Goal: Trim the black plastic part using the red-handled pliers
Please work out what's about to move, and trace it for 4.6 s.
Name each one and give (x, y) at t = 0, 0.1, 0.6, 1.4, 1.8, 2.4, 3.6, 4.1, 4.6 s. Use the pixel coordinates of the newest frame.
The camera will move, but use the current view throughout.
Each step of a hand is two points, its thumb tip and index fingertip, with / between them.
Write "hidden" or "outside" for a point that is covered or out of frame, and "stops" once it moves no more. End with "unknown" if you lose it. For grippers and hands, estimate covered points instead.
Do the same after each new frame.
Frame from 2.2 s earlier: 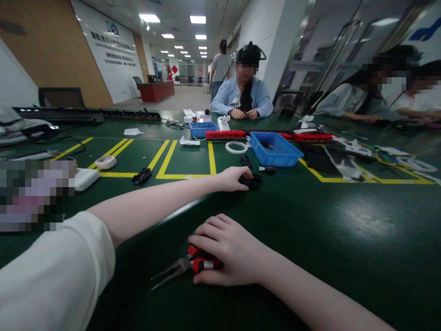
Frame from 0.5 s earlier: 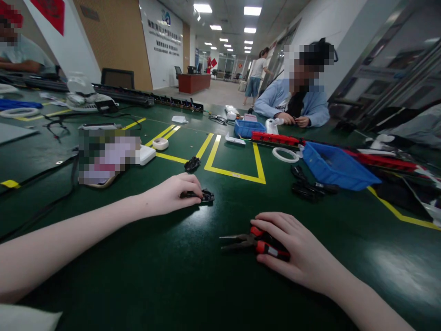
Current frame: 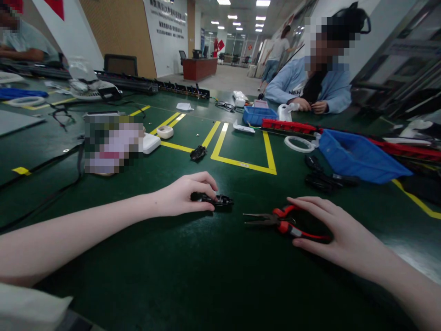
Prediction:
red-handled pliers: (281, 222) (279, 219) (275, 209) (277, 210) (276, 220) (270, 228) stops
black plastic part: (213, 200) (213, 201) (214, 203) (212, 208) (216, 211) (216, 215) (214, 214) (218, 215) (219, 217)
left hand: (213, 207)/(217, 203) (211, 207)/(214, 205) (212, 209)/(208, 204) (210, 214)/(218, 213) (216, 220)/(223, 214) (217, 227)/(226, 220) (217, 225)/(223, 221) (219, 229)/(224, 223) (219, 227)/(230, 222)
right hand: (294, 236)/(287, 200) (293, 231)/(286, 198) (286, 224)/(285, 200) (283, 223)/(286, 203) (285, 232)/(283, 205) (280, 239)/(278, 214) (279, 240)/(277, 217) (281, 240)/(274, 211) (281, 241)/(273, 216)

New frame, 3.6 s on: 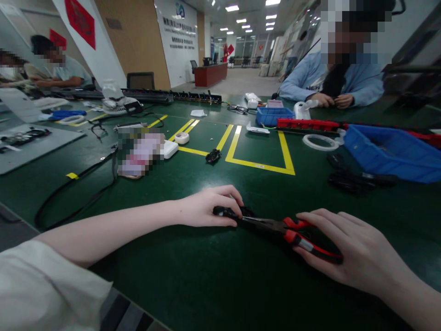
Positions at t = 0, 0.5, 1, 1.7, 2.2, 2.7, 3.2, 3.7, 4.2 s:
red-handled pliers: (288, 231) (290, 232) (291, 232) (293, 231) (291, 232) (289, 232) (290, 234) (294, 234) (303, 232)
black plastic part: (232, 213) (235, 214) (235, 215) (235, 214) (234, 214) (235, 214) (237, 216) (242, 213) (252, 213)
left hand: (236, 225)/(242, 221) (238, 228)/(243, 223) (238, 226)/(249, 222) (237, 226)/(245, 223) (237, 225)/(245, 223) (238, 225)/(243, 223) (239, 226)/(241, 224) (246, 218)/(254, 222) (258, 219)/(261, 222)
right hand: (301, 243)/(298, 219) (304, 243)/(294, 213) (304, 245)/(294, 219) (301, 240)/(296, 216) (302, 243)/(297, 217) (300, 244)/(295, 220) (300, 246)/(296, 219) (307, 245)/(300, 218) (311, 246)/(306, 217)

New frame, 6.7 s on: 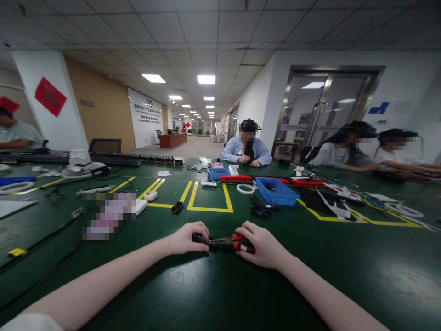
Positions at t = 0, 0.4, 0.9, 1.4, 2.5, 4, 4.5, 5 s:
red-handled pliers: (234, 242) (236, 231) (233, 239) (233, 240) (236, 242) (239, 239) stops
right hand: (240, 251)/(236, 234) (238, 241)/(237, 227) (237, 245)/(234, 232) (237, 248)/(233, 234) (243, 254)/(238, 239) (244, 247)/(240, 234) (242, 247)/(240, 232) (240, 246)/(238, 230)

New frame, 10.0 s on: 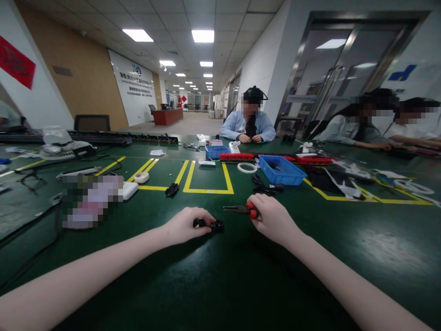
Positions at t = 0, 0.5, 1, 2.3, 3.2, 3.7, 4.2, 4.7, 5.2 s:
red-handled pliers: (250, 210) (239, 214) (239, 214) (234, 221) (236, 218) (233, 226) stops
black plastic part: (209, 224) (211, 222) (213, 224) (214, 227) (217, 224) (216, 233) (213, 236) stops
left hand: (209, 230)/(215, 223) (217, 227)/(222, 222) (217, 228)/(221, 226) (219, 236)/(220, 233) (219, 232)/(221, 218) (223, 249)/(228, 230) (225, 250)/(215, 241) (225, 249)/(210, 241) (225, 251)/(211, 241)
right hand: (255, 215)/(249, 210) (244, 214)/(238, 213) (231, 216)/(240, 215) (233, 213)/(237, 218) (236, 210)/(238, 219) (232, 216)/(236, 225) stops

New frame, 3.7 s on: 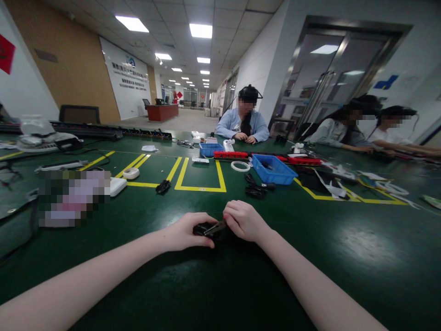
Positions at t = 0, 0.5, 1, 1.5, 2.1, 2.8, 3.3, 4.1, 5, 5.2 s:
black plastic part: (207, 231) (205, 234) (204, 236) (204, 236) (204, 236) (204, 236) (204, 235) (205, 226) (205, 222) (205, 222)
left hand: (214, 247)/(220, 228) (217, 248)/(207, 239) (216, 247)/(202, 239) (216, 249)/(202, 239) (216, 248)/(203, 239) (216, 247)/(202, 239) (216, 246)/(203, 239) (213, 233)/(208, 227) (212, 227)/(211, 212) (212, 227)/(212, 212)

